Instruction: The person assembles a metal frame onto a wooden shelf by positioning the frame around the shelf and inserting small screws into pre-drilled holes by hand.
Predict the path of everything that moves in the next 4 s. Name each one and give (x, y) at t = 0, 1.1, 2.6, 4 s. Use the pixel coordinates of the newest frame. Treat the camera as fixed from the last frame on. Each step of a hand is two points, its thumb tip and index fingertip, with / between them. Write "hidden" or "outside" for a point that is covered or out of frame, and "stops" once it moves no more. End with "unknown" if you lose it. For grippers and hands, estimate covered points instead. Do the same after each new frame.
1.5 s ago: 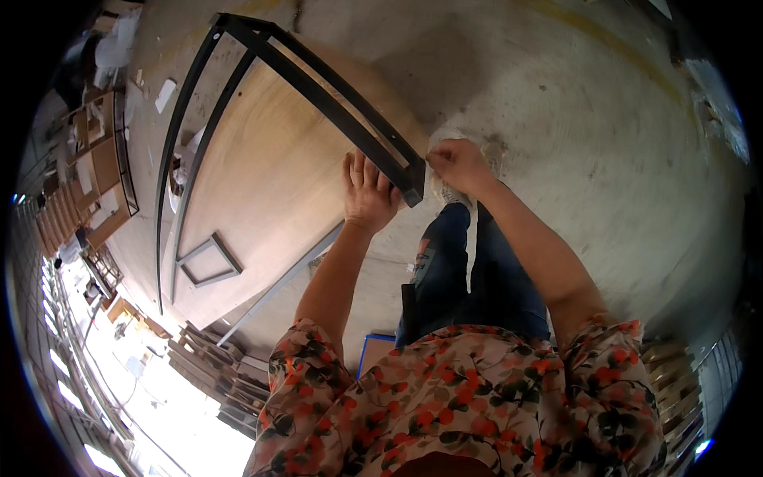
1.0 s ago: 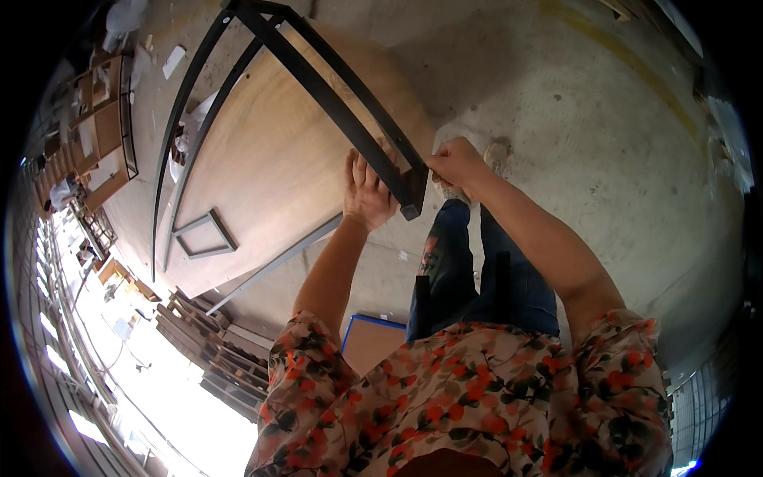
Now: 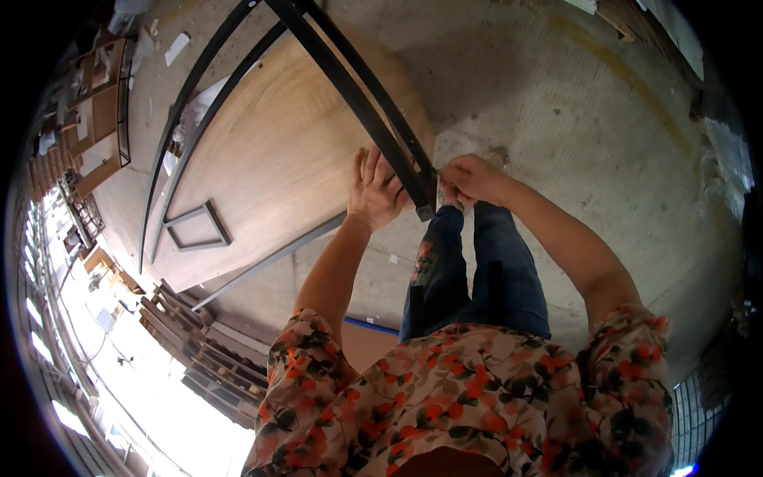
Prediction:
long black metal bar: hidden (287, 247) (267, 270) (265, 266)
silver hex key: (438, 188) (441, 154) hidden hidden
right hand: (440, 177)/(447, 192) (436, 142)/(419, 131) (477, 177)/(460, 160) (475, 173)/(461, 156)

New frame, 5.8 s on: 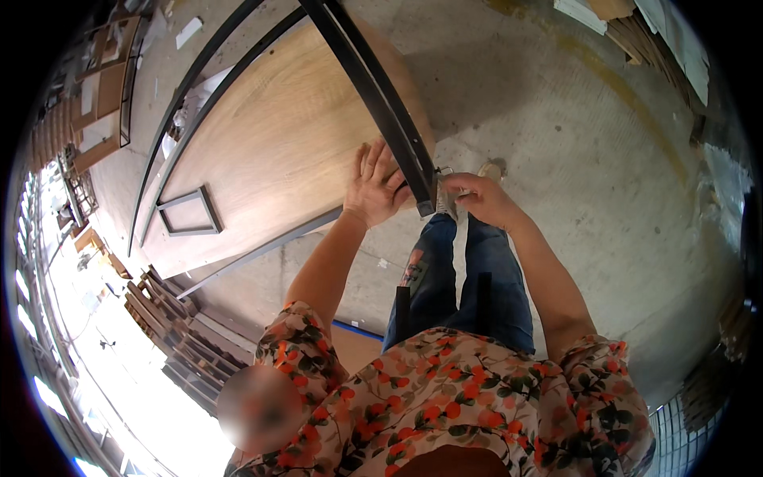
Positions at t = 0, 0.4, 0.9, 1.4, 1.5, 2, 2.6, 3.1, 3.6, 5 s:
silver hex key: (444, 178) (446, 172) (446, 169) (454, 170) (458, 170) (453, 171) (460, 163) hidden hidden hidden
right hand: (461, 202)/(445, 188) (449, 174)/(443, 170) (451, 187)/(444, 175) (452, 183)/(447, 169) (452, 179)/(447, 168) (455, 171)/(453, 162) (466, 161)/(462, 155) (442, 167)/(447, 186) (443, 170)/(446, 178) (530, 174)/(525, 177)

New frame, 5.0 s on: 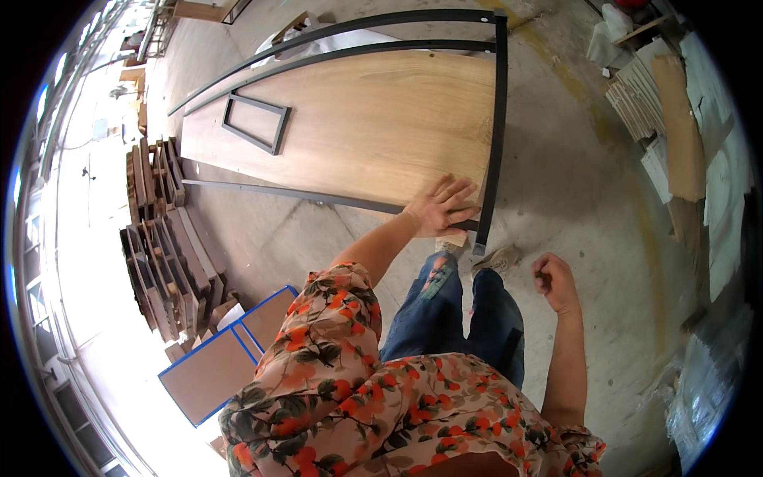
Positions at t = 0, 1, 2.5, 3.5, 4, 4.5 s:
black metal frame with long rails: (364, 49) (344, 58) outside stops
long black metal bar: (316, 196) (331, 200) (680, 405) hidden hidden hidden
left hand: (465, 233)/(476, 211) (490, 239)/(485, 224) (665, 422)/(668, 389) (716, 240)/(710, 218) unknown
right hand: (544, 267)/(539, 267) (539, 242)/(546, 251) (505, 328)/(517, 307) unknown

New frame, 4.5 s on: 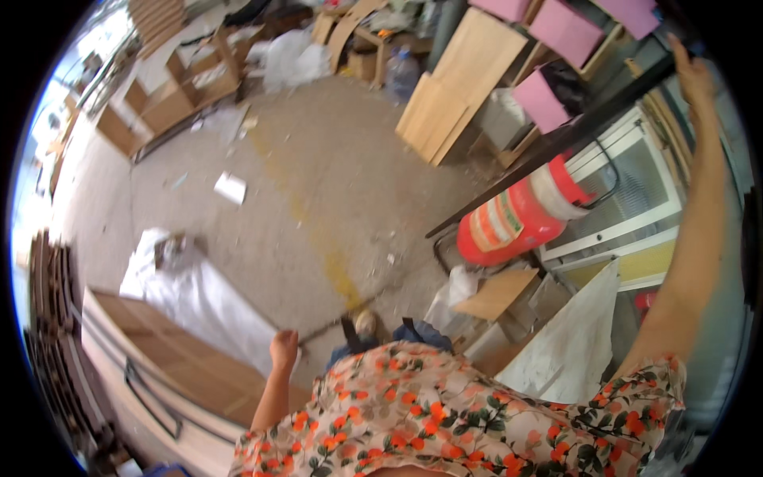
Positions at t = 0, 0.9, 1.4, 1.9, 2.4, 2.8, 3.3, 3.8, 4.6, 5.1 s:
long black metal bar: (596, 119) (557, 25) (559, 43) (481, 99) stops
silver hex key: hidden hidden hidden hidden hidden hidden hidden (233, 272) (219, 233) (219, 228)
small black screw: hidden hidden hidden hidden (328, 178) (257, 209) (152, 220) hidden hidden hidden
left hand: (294, 334)/(290, 334) (305, 247)/(300, 252) (309, 246)/(303, 252) (318, 259)/(315, 267) (311, 309)/(313, 315) (359, 344)/(365, 348) (328, 322)/(335, 327) (268, 304)/(273, 307) (219, 341)/(219, 347) (185, 333)/(180, 338)
right hand: (669, 40)/(680, 52) (552, 24)/(561, 35) (557, 37)/(566, 46) (416, 118)/(414, 118) (323, 176)/(332, 175) (255, 208)/(261, 200) (165, 219)/(170, 219) (227, 284)/(233, 290) (216, 245)/(220, 242) (209, 232)/(214, 232)

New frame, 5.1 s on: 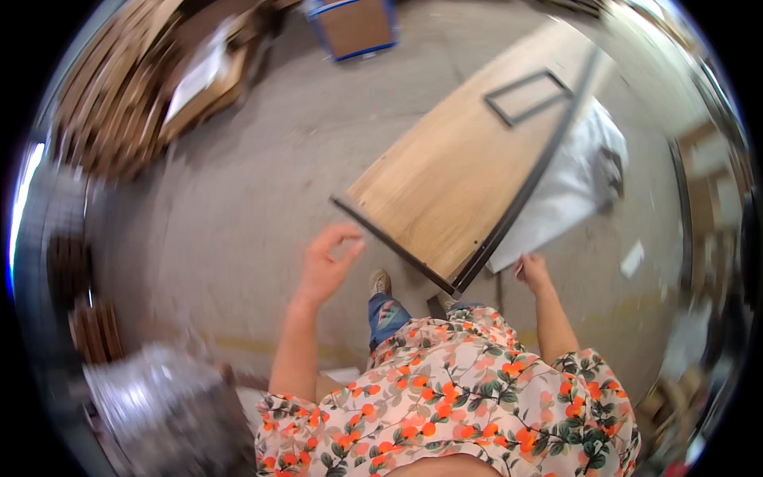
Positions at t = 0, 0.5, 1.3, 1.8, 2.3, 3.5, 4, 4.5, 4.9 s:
black metal frame with long rails: (529, 185) (531, 197) (521, 203) (517, 176) (521, 170) (526, 181) stops
silver hex key: (519, 270) (502, 276) (498, 318) (526, 285) (528, 287) (521, 299) stops
left hand: (359, 252)/(356, 238) (402, 298)/(403, 287) (483, 259)/(476, 249) (526, 228)/(507, 239) (531, 228)/(514, 238) (533, 251)/(516, 260) (530, 248)/(514, 257) unknown
right hand: (519, 254)/(518, 260) (509, 265)/(503, 271) (500, 317)/(492, 313) (497, 269)/(488, 263) (503, 264)/(496, 257) (504, 281)/(499, 276) (501, 276)/(491, 274) (494, 268)/(487, 269) (490, 274)/(494, 280)

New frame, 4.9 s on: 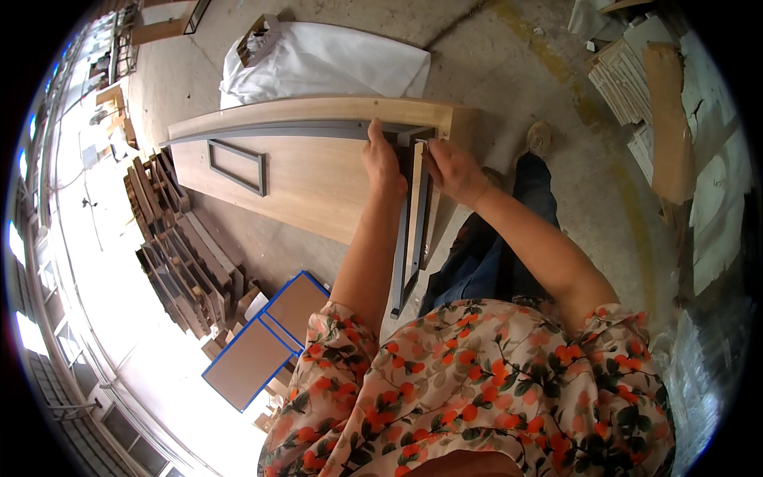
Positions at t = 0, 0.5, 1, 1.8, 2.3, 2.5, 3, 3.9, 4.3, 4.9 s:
black metal frame with long rails: (316, 128) (317, 128) (317, 126) (302, 128) (301, 131) (302, 130) (313, 136) stops
silver hex key: (422, 142) (424, 147) (428, 145) (428, 145) (428, 145) (428, 145) (428, 145) (428, 156) (437, 153) (429, 149)
left hand: (372, 121)/(394, 126) (388, 122)/(398, 131) (396, 119)/(405, 127) (402, 121)/(414, 131) (404, 126)/(416, 136) (406, 128)/(418, 140) stops
right hand: (426, 159)/(431, 151) (428, 161)/(428, 165) (445, 127)/(446, 123) (443, 117)/(448, 128) (437, 111)/(445, 113) (436, 134)/(439, 131) (452, 169)/(449, 175) (442, 160)/(439, 151) (447, 175)/(449, 166) (452, 184)/(431, 172)

